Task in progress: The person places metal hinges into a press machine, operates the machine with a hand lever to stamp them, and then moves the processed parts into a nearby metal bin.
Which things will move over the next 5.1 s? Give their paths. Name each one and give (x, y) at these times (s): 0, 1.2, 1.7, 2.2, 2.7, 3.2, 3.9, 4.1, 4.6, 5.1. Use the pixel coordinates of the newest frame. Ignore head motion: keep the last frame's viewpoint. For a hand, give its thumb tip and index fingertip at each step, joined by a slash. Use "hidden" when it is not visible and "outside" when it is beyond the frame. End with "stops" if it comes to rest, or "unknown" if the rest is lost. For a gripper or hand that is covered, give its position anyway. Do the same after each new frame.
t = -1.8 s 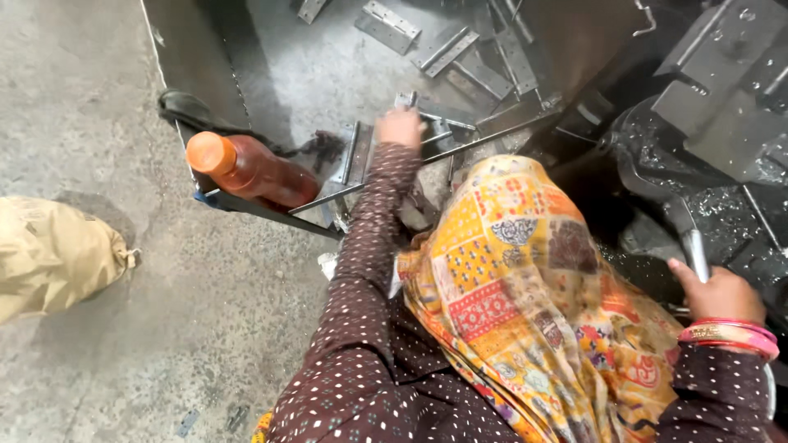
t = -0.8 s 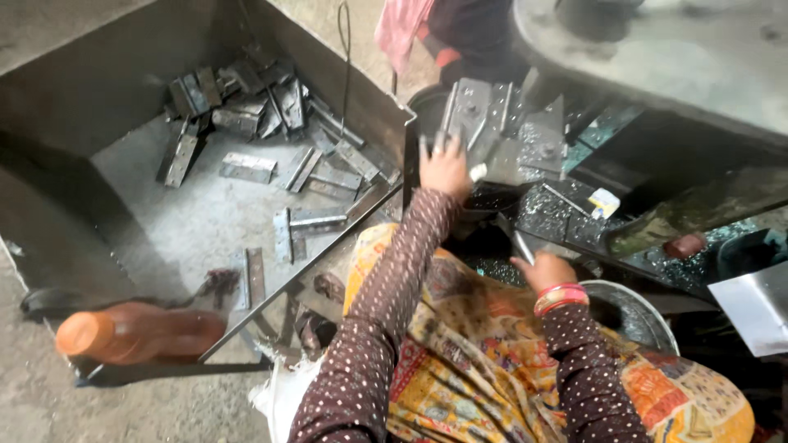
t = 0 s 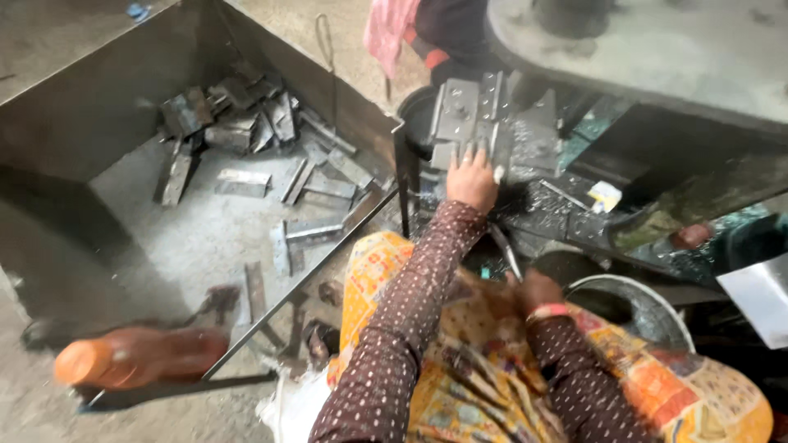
metal press hand lever: (506, 251) (508, 249) (512, 242) (512, 224) (511, 229) (515, 236) (504, 248) (507, 241) (507, 243) (512, 237)
steel hinge: (490, 143) (494, 114) (493, 101) (490, 112) (481, 156) (477, 149) (489, 146) (490, 140) (491, 122) (489, 125)
left hand: (491, 170)/(486, 158) (499, 153)/(490, 145) (493, 141)/(487, 135) (487, 158)/(484, 152) (487, 178)/(490, 167) (463, 163)/(460, 145) (483, 175)/(479, 155) (483, 170)/(479, 152) (488, 161)/(481, 148) (487, 164)/(479, 151)
right hand: (506, 270)/(526, 282) (509, 267)/(527, 275) (511, 261)/(529, 271) (520, 231)/(536, 242) (532, 220)/(544, 223) (527, 231)/(540, 233) (504, 272)/(520, 271) (508, 264)/(522, 260) (508, 269)/(526, 273) (508, 261)/(528, 264)

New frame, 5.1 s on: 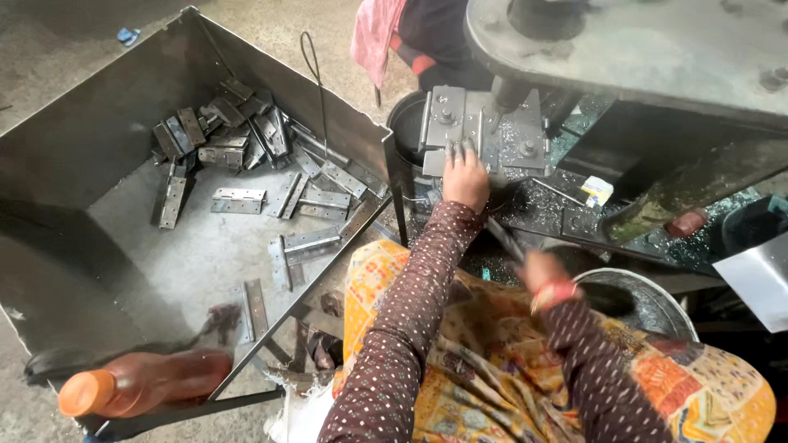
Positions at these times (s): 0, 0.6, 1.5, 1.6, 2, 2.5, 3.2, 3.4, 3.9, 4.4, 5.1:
metal press hand lever: (507, 241) (506, 234) (518, 248) (516, 244) (521, 241) (530, 238) (508, 241) (505, 240) (506, 241) (505, 222) (507, 231)
steel hinge: (479, 132) (479, 116) (480, 94) (481, 93) (473, 114) (473, 114) (473, 114) (473, 114) (479, 106) (475, 98) (477, 94)
steel hinge: (311, 242) (311, 242) (311, 242) (311, 242) (300, 249) (313, 241) (427, 152) (468, 172) (479, 155) (476, 144) (475, 137)
left hand: (479, 169)/(471, 157) (485, 155)/(477, 145) (489, 137)/(486, 134) (483, 140)/(481, 134) (308, 243)/(308, 219) (311, 238)/(315, 226) (435, 176)/(433, 143) (475, 200)/(461, 171) (474, 180)/(474, 163) (477, 176)/(474, 160) (476, 165)/(472, 157)
right hand: (505, 265)/(525, 267) (507, 258)/(527, 261) (512, 269)/(533, 278) (510, 263)/(533, 271) (518, 260)/(544, 269) (524, 258)/(547, 265) (504, 262)/(529, 266) (503, 262)/(526, 265) (504, 265)/(523, 266) (503, 250)/(525, 253) (507, 259)/(526, 259)

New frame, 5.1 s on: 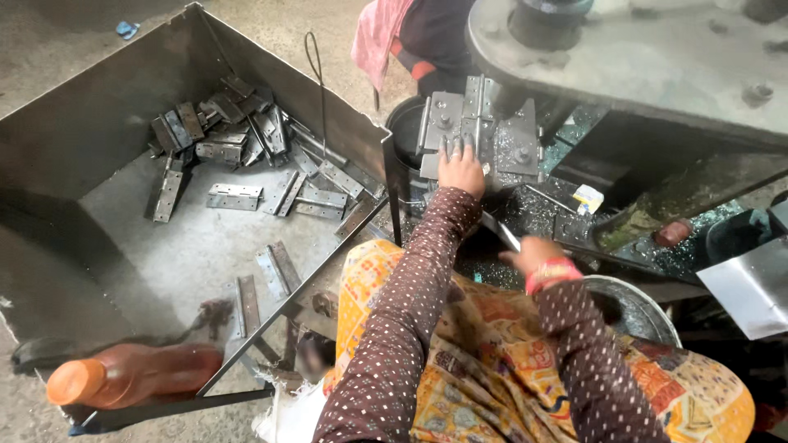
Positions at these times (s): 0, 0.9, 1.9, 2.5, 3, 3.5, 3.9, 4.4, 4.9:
metal press hand lever: (504, 234) (497, 249) (505, 237) (504, 240) (504, 235) (494, 253) (498, 241) (499, 229) (504, 230)
steel hinge: (477, 139) (479, 117) (482, 167) (435, 174) (479, 164) (474, 150) (473, 135) (473, 120) (478, 111)
left hand: (476, 168)/(471, 160) (477, 159)/(477, 149) (476, 206)/(474, 185) (478, 167)/(477, 155) (483, 193)/(470, 167) (468, 184)/(466, 165) (473, 168)/(467, 154) (473, 160)/(470, 150) (474, 151)/(476, 138)
right hand: (503, 261)/(522, 262) (495, 280)/(513, 285) (516, 223)/(532, 224) (520, 227)/(535, 228) (512, 231)/(526, 232) (494, 276)/(511, 281) (498, 264)/(514, 269) (498, 252)/(517, 252) (501, 255)/(521, 255)

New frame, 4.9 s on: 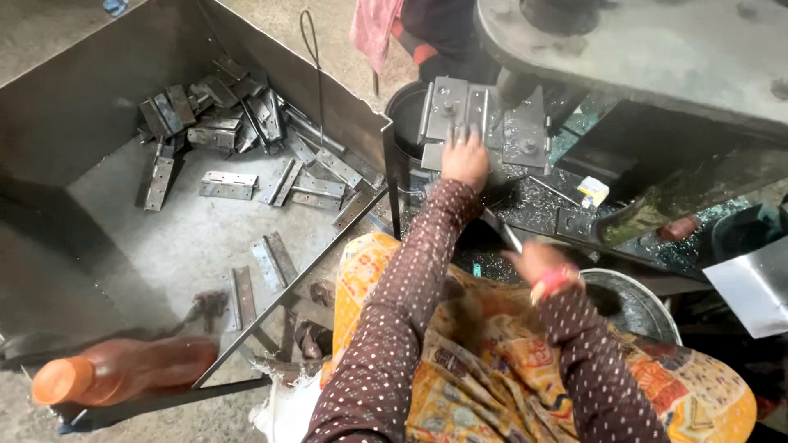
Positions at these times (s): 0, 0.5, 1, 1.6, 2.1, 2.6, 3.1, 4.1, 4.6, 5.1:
metal press hand lever: (506, 233) (505, 261) (516, 247) (525, 255) (507, 246) (505, 246) (507, 240) (507, 231) (505, 240) (497, 251)
steel hinge: (481, 110) (475, 110) (479, 116) (479, 116) (479, 116) (479, 116) (482, 109) (481, 92) hidden hidden
steel hinge: (273, 262) (273, 262) (247, 261) (258, 284) (425, 160) (477, 183) (480, 163) (475, 140) (478, 135) (478, 117)
left hand: (477, 150)/(478, 137) (477, 159)/(474, 158) (271, 242)/(264, 230) (267, 271)/(270, 261) (418, 163)/(415, 137) (477, 212)/(467, 190) (484, 204)/(475, 181) (481, 174)/(471, 163) (478, 170)/(474, 163) (482, 162)/(477, 154)
right hand: (503, 258)/(523, 258) (499, 274)/(518, 283) (513, 263)/(540, 268) (517, 267)/(541, 270) (504, 265)/(529, 270) (502, 264)/(525, 270) (504, 261)/(523, 266) (506, 253)/(529, 259) (503, 261)/(520, 267) (498, 276)/(518, 280)

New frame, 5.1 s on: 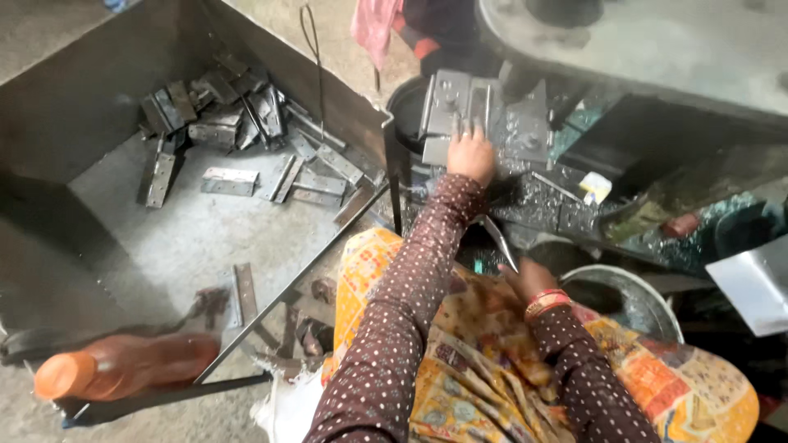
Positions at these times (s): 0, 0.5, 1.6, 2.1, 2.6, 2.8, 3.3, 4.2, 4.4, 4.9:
metal press hand lever: (500, 244) (501, 251) (518, 239) (509, 237) (500, 251) (507, 234) (503, 242) (507, 237) (502, 247) (507, 250)
steel hinge: (485, 108) (486, 98) (440, 164) (486, 163) (484, 145) (487, 138) (487, 123) (489, 113) (491, 110) (492, 98)
left hand: (487, 155)/(482, 148) (486, 135)/(484, 128) (495, 162)/(496, 146) (481, 185)/(477, 159) (477, 178)/(475, 160) (479, 170)/(477, 154) (481, 164)/(478, 153) (488, 153)/(483, 141) (490, 154)/(486, 145) (493, 138)/(487, 130)
right hand: (501, 268)/(520, 272) (501, 270)/(519, 281) (537, 228)/(547, 233) (521, 232)/(531, 238) (499, 274)/(517, 279) (508, 259)/(524, 258) (503, 263)/(521, 265) (508, 258)/(525, 259) (500, 271)/(518, 276) (508, 266)/(525, 272)

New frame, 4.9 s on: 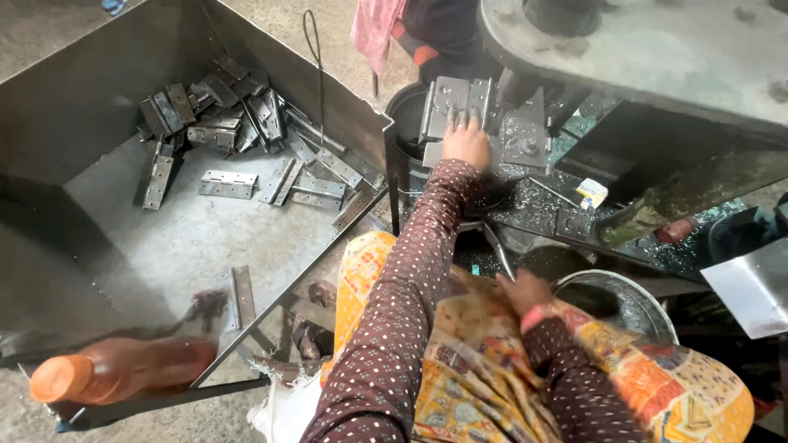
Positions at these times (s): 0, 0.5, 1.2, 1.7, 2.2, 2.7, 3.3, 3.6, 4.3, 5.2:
metal press hand lever: (500, 253) (525, 240) (530, 236) (528, 236) (515, 242) (504, 247) (504, 246) (508, 241) (499, 240) (498, 235)
steel hinge: (483, 103) (478, 119) (478, 119) (478, 119) (478, 119) (478, 119) (478, 119) (478, 119) (476, 113) (475, 113)
steel hinge: (239, 297) (239, 297) (263, 266) (269, 263) (274, 276) (260, 231) (451, 182) (464, 178) (477, 165) (476, 160)
left hand: (484, 143)/(478, 135) (355, 212)/(350, 192) (256, 264)/(246, 253) (254, 242)/(240, 229) (259, 261)/(261, 255) (252, 217)/(244, 213) (426, 194)/(414, 174) (458, 201)/(439, 169) (477, 199)/(472, 175) (479, 193)/(473, 182)
right hand: (501, 269)/(518, 275) (532, 241)/(545, 254) (553, 239)/(555, 238) (548, 240)/(555, 241) (527, 240)/(534, 244) (520, 251)/(527, 250) (517, 248)/(525, 247) (508, 254)/(523, 257) (498, 262)/(517, 260) (498, 255)/(516, 255)

